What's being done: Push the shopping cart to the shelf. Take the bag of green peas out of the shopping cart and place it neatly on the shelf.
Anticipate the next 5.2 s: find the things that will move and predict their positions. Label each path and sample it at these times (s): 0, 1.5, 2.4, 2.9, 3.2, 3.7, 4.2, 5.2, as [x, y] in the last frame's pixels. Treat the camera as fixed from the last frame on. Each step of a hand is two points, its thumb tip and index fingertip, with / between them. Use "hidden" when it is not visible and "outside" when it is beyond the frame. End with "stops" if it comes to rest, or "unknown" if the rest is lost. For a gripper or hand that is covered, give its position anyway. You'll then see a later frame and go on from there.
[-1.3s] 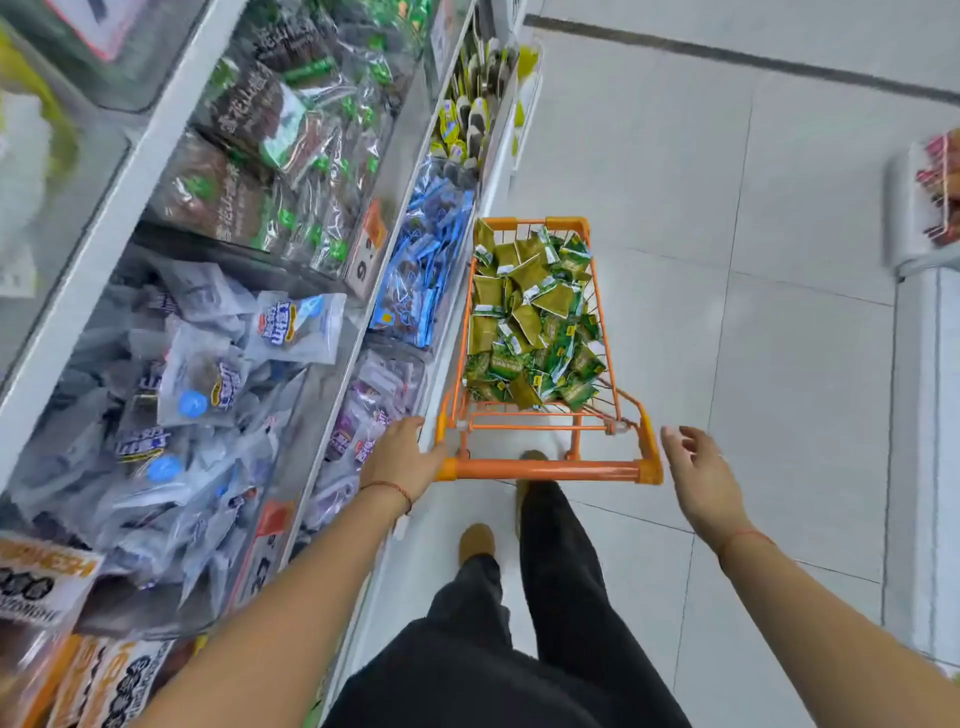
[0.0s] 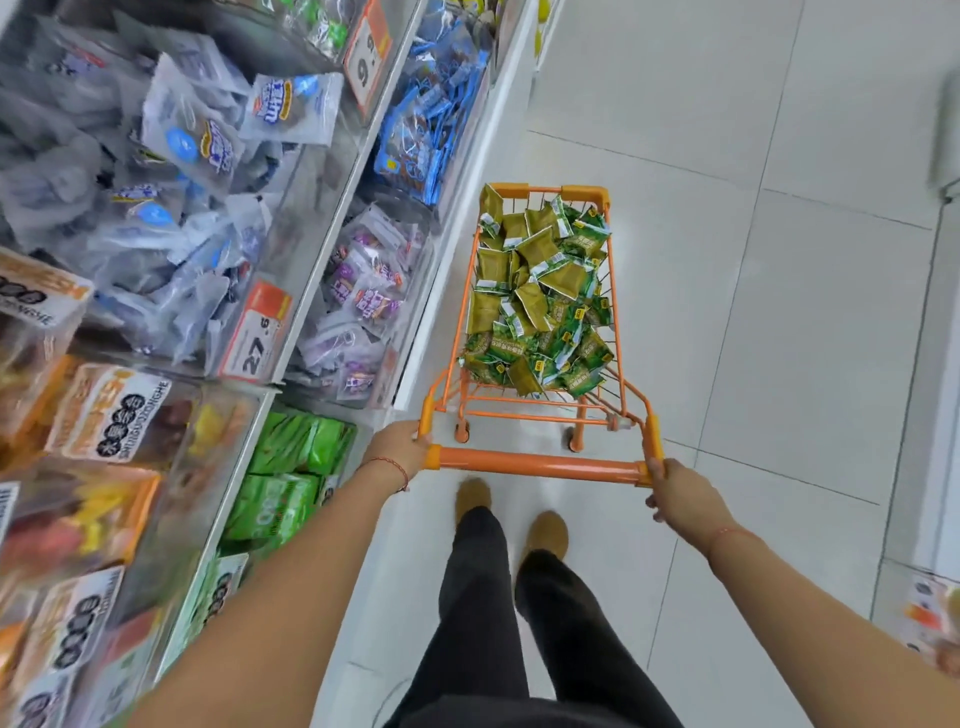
small orange shopping cart: [540, 330] [529, 572] [535, 596] [493, 648] [437, 725] outside outside outside
left hand: [426, 430]/[428, 435] outside outside/[382, 704] outside outside outside outside outside
right hand: [655, 469]/[655, 480] outside [711, 696]/[727, 630] [563, 708]/[572, 656] outside/[471, 684] outside/[355, 727] outside outside

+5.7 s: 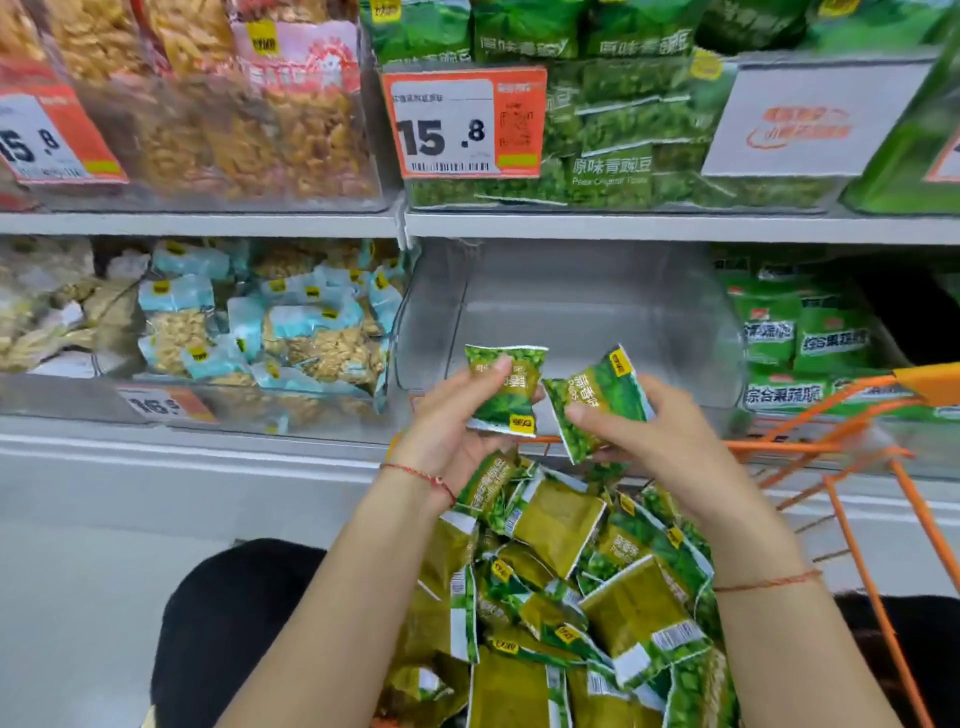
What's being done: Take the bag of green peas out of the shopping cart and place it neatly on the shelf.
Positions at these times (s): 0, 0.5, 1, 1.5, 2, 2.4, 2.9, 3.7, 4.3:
stack of green pea packets: [597, 402] [610, 431] [624, 428] [572, 430] [620, 427] [692, 397] [662, 403] [643, 403] [626, 394]
left hand: [513, 368]/[528, 371] [531, 430]/[517, 400] [508, 407]/[501, 400] [570, 429]/[558, 394] [624, 417]/[536, 316] [585, 561]/[619, 469] [604, 433]/[595, 411] [562, 382]/[549, 366] [617, 381]/[635, 380]
right hand: [563, 408]/[575, 399] [597, 405]/[594, 415] [601, 412]/[613, 406] [576, 419]/[570, 400] [628, 400]/[616, 401] [690, 379]/[685, 378] [654, 387]/[678, 369] [646, 389]/[656, 372] [661, 378]/[650, 339]

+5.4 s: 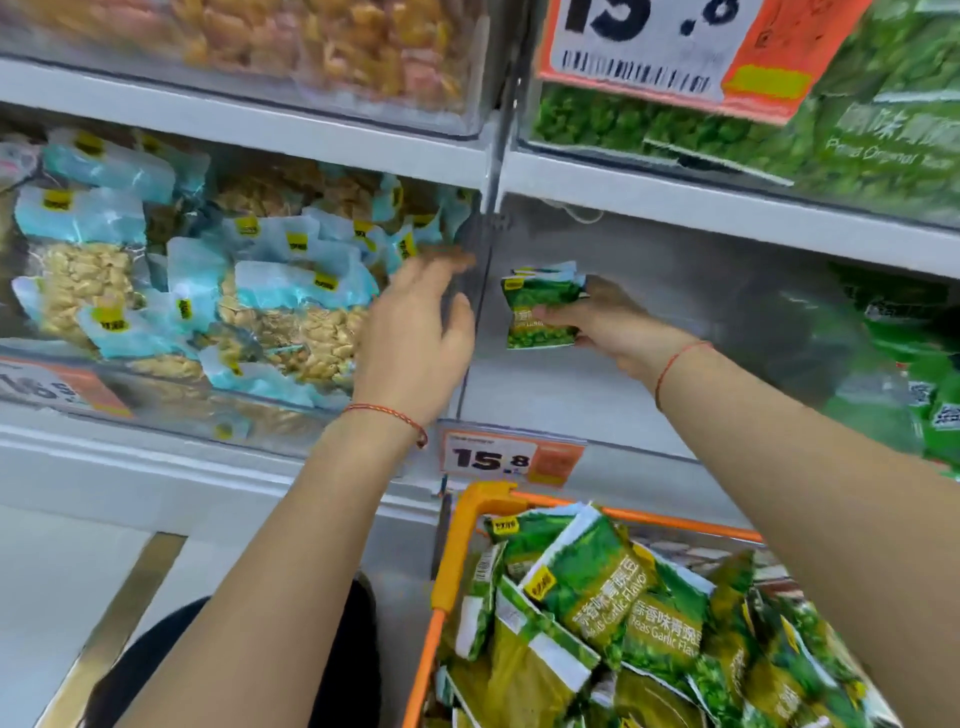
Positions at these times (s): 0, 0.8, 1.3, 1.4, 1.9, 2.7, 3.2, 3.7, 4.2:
stack of green pea packets: [542, 308] [514, 284] [505, 282] stops
stack of green pea packets: hidden hidden hidden hidden [597, 584] [584, 574] [739, 615] [734, 590] [799, 585]
left hand: [458, 295]/[467, 259] [470, 290]/[480, 261] [474, 293]/[482, 267] [474, 294]/[482, 268] [477, 338]/[493, 307] [562, 682]/[518, 590] [714, 629]/[701, 633] [727, 602]/[677, 542] [717, 642]/[703, 579]
right hand: [535, 311]/[536, 290] [511, 282]/[521, 276] [509, 276]/[522, 308] [508, 274]/[523, 307] [580, 269]/[559, 291] [577, 615]/[591, 567] [757, 612]/[764, 591] [773, 600]/[794, 605] [843, 580]/[817, 577]

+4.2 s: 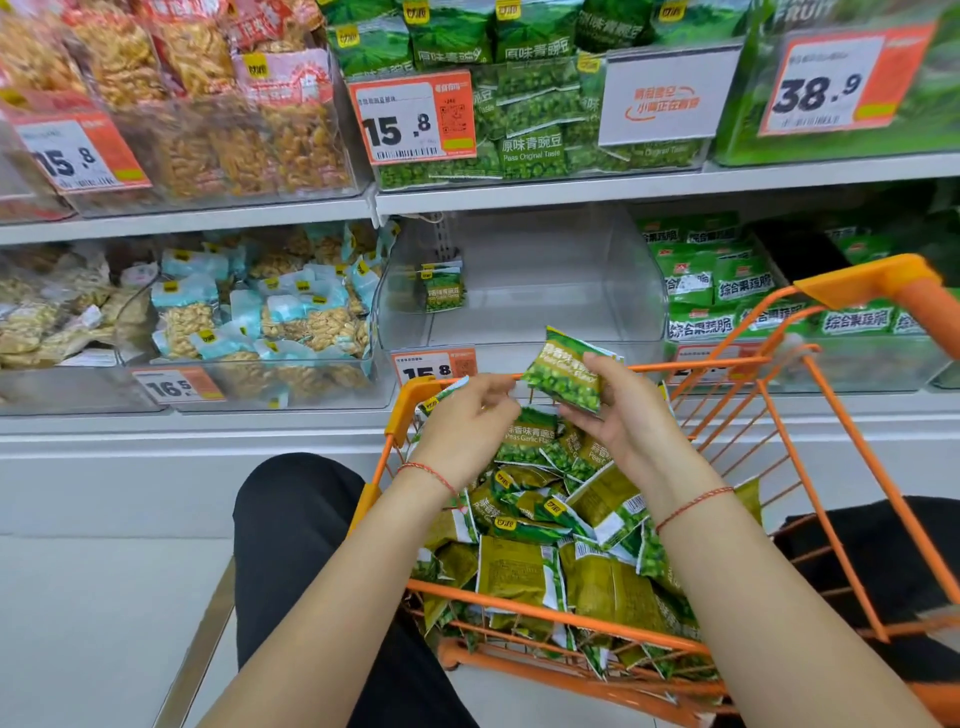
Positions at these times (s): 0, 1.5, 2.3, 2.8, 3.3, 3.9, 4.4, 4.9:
stack of green pea packets: [570, 371] [530, 364] [448, 308] [449, 300] [440, 305] stops
left hand: [516, 396]/[519, 379] [517, 354]/[527, 344] [342, 250]/[367, 257] [339, 249]/[362, 250] [365, 257]/[387, 255] stops
right hand: [579, 356]/[572, 361] [518, 363]/[527, 342] [439, 313]/[448, 300] [442, 307]/[454, 295] [432, 312]/[449, 294] [434, 316]/[459, 307] [423, 307]/[460, 305] [433, 295]/[465, 318]

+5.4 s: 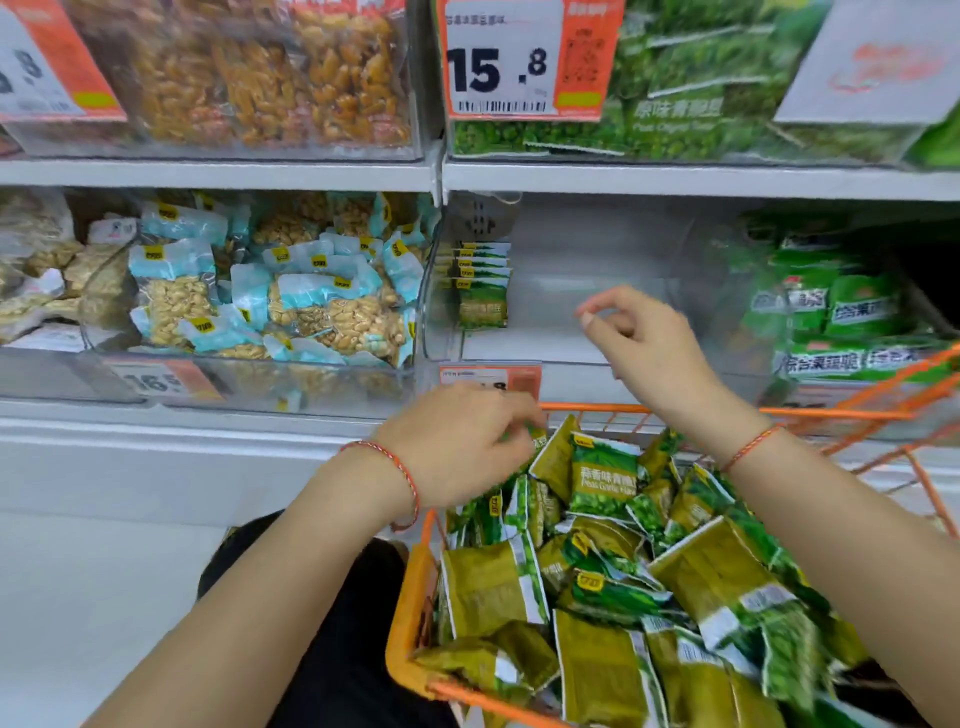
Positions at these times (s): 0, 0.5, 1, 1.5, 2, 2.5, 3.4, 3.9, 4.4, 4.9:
stack of green pea packets: hidden [600, 603] [658, 482] [704, 502] [668, 533] [665, 510] [656, 510] [699, 468] [708, 480] [695, 466]
left hand: [532, 421]/[549, 420] [532, 609]/[501, 546] [616, 500]/[608, 501] [647, 498]/[665, 450] [586, 512]/[678, 509] [493, 664]/[486, 607] [664, 504]/[643, 465] [689, 477]/[642, 412] [727, 481]/[704, 491] [636, 452]/[634, 431]
right hand: [580, 311]/[577, 317] [608, 634]/[616, 589] [676, 475]/[673, 435] [689, 479]/[682, 489] [692, 509]/[650, 458] [676, 505]/[670, 447] [682, 483]/[685, 420] [695, 479]/[724, 416] [745, 448]/[753, 406] [723, 504]/[684, 436]

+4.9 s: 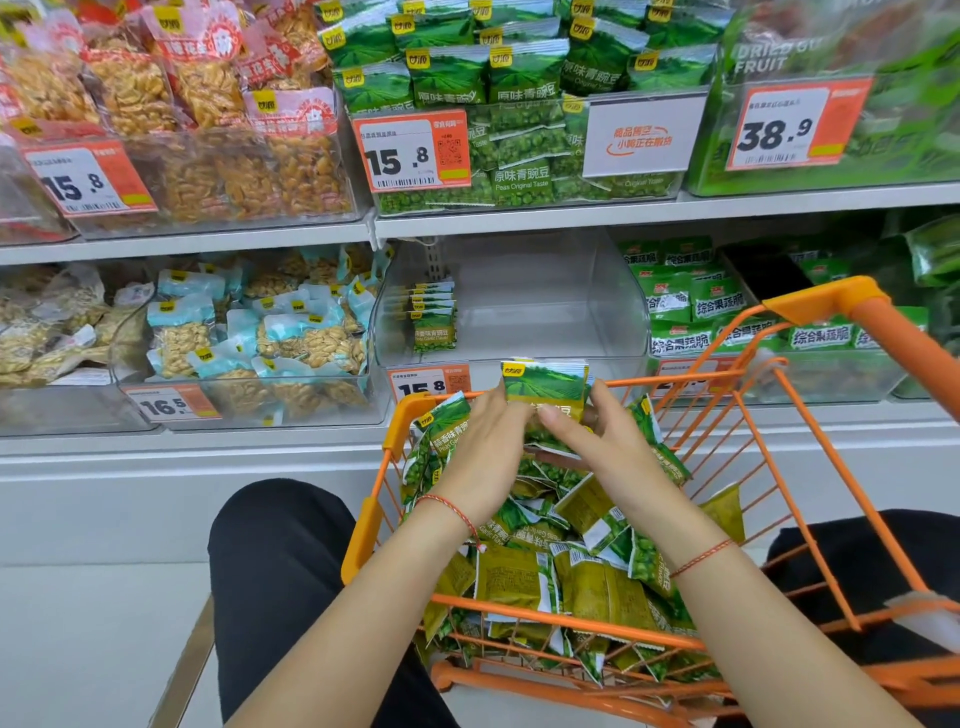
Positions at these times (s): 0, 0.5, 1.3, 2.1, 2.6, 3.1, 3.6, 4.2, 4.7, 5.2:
stack of green pea packets: [545, 399] [455, 308] [433, 342] stops
green pea packet: hidden [522, 447] [522, 447] [522, 447] [522, 447] [522, 447] [522, 447] [513, 452] [524, 425] [541, 437]
green pea packet: hidden hidden hidden hidden hidden hidden [592, 501] [594, 454] [618, 435] [594, 430]
left hand: [513, 400]/[522, 394] [435, 311]/[440, 327] [354, 292]/[350, 284] [363, 301]/[359, 289] [362, 300]/[357, 286] [411, 334]/[423, 322] [503, 497]/[496, 466] [514, 466]/[495, 440] [514, 416]/[495, 438] [527, 432]/[511, 446]
right hand: [535, 403]/[551, 389] [439, 319]/[452, 300] [419, 356]/[439, 343] [426, 350]/[435, 340] [440, 350]/[463, 317] [511, 314]/[494, 314] [614, 471]/[604, 450] [593, 458]/[603, 423] [596, 450]/[644, 413] [586, 420]/[590, 412]

